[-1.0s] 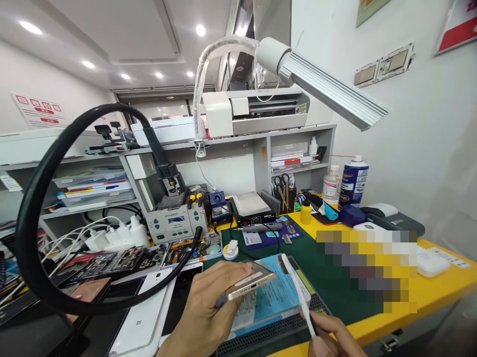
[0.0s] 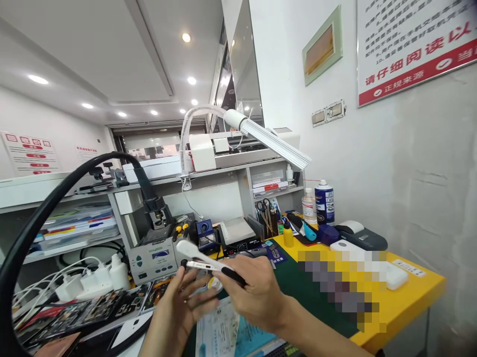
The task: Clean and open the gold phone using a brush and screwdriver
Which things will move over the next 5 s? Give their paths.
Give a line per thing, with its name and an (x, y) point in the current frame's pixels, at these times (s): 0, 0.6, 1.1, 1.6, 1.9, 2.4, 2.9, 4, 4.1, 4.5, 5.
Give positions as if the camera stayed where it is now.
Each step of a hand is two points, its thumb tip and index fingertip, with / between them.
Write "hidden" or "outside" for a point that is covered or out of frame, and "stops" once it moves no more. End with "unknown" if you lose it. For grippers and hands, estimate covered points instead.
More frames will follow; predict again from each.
gold phone: (200, 268) (193, 277) (193, 295) (198, 288) stops
white and black toothbrush: (214, 264) (207, 264) (224, 260) (239, 238) (248, 235) (222, 260) (221, 267) (222, 269) (223, 270) (224, 276) (225, 269)
left hand: (188, 267)/(199, 270) (198, 243)/(206, 255) (191, 254)/(199, 270) (192, 256)/(198, 272) stops
right hand: (220, 272)/(216, 274) (210, 272)/(205, 275) (229, 263)/(223, 262) (244, 237)/(236, 242) (244, 225)/(242, 229) (223, 260)/(221, 257) (225, 264)/(223, 262) stops

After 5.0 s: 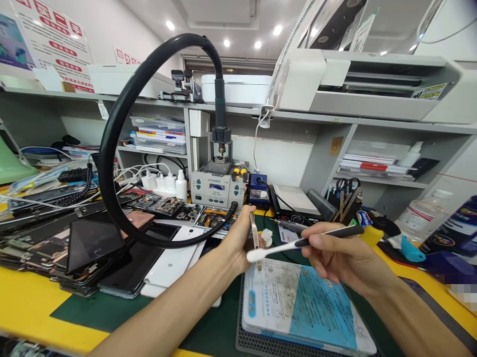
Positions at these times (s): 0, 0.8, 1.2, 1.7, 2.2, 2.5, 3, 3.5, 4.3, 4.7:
gold phone: (255, 240) (254, 241) (264, 247) (284, 258) (273, 251) (274, 249) (254, 237) (257, 242) (257, 244) (262, 245)
white and black toothbrush: (304, 242) (315, 247) (430, 192) hidden hidden hidden (415, 213) (400, 208) (327, 231) (314, 243)
right hand: (310, 240)/(303, 235) (315, 236)/(313, 238) (366, 203)/(354, 203) (358, 220)/(347, 219) (354, 224)/(344, 227) (354, 222)/(337, 223) (334, 205)/(328, 214) (359, 200)/(345, 204) (314, 224)/(311, 227) (312, 232)/(311, 226)

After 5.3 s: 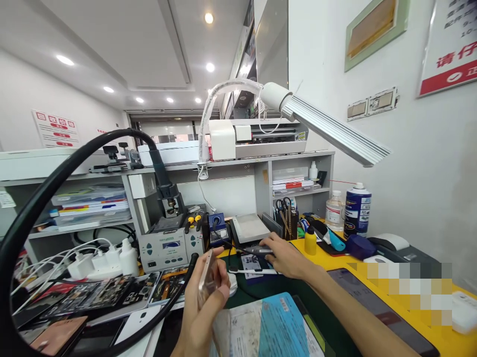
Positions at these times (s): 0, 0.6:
gold phone: (210, 296) (229, 281)
gray electric screwdriver: (258, 250) (307, 269)
left hand: (226, 278)/(221, 250) (257, 294)/(223, 257)
right hand: (263, 254)/(261, 245) (296, 247)/(272, 233)

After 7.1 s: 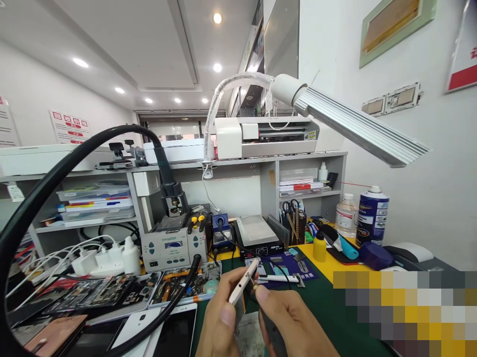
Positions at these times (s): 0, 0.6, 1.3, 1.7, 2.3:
right hand: (252, 280)/(275, 341) (261, 281)/(265, 329) (260, 277)/(266, 327) (259, 279)/(268, 334) (253, 286)/(273, 345)

